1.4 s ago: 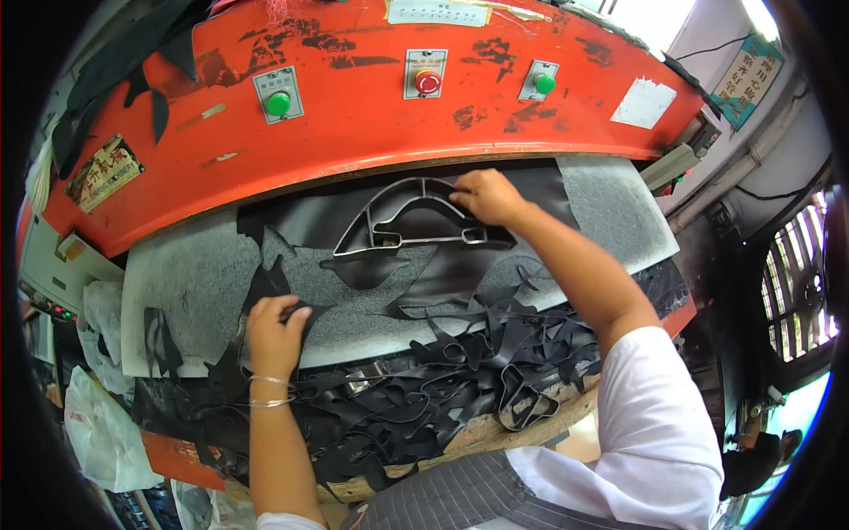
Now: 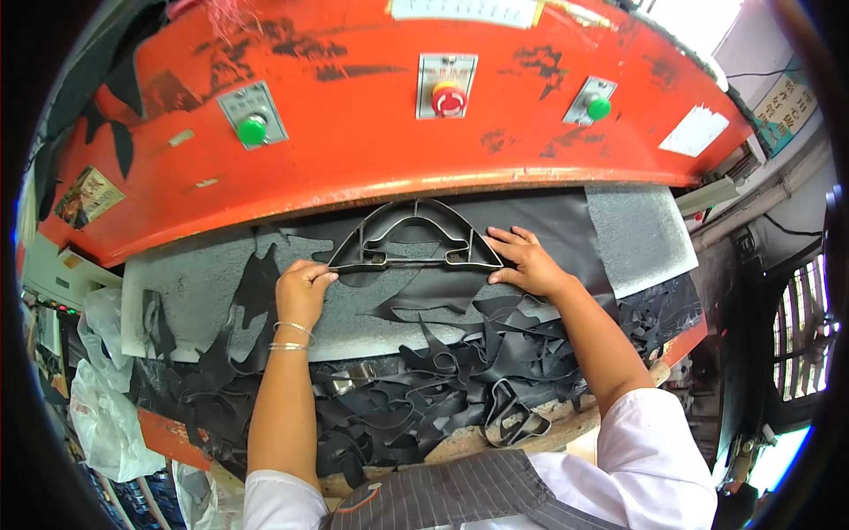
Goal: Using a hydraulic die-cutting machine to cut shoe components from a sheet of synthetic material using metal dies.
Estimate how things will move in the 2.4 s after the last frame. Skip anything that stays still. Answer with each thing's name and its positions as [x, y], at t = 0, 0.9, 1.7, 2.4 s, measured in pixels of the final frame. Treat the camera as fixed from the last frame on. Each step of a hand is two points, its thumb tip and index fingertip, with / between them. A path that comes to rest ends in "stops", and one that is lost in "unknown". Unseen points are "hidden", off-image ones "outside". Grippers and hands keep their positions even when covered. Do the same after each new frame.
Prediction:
large arched metal cutting die: [415, 238] hidden [412, 226] [399, 198]
sliding press table with grey cutting mat: [398, 299] [424, 288] [426, 251] [426, 251]
black synthetic leather sheet: [464, 268] hidden [507, 233] [507, 233]
left hand: [334, 276]/[327, 267] [417, 424]/[410, 421] [381, 353]/[370, 332] [373, 242]/[320, 199]
right hand: [492, 285]/[485, 238] [456, 414]/[456, 383] [410, 369]/[410, 344] [377, 190]/[373, 185]

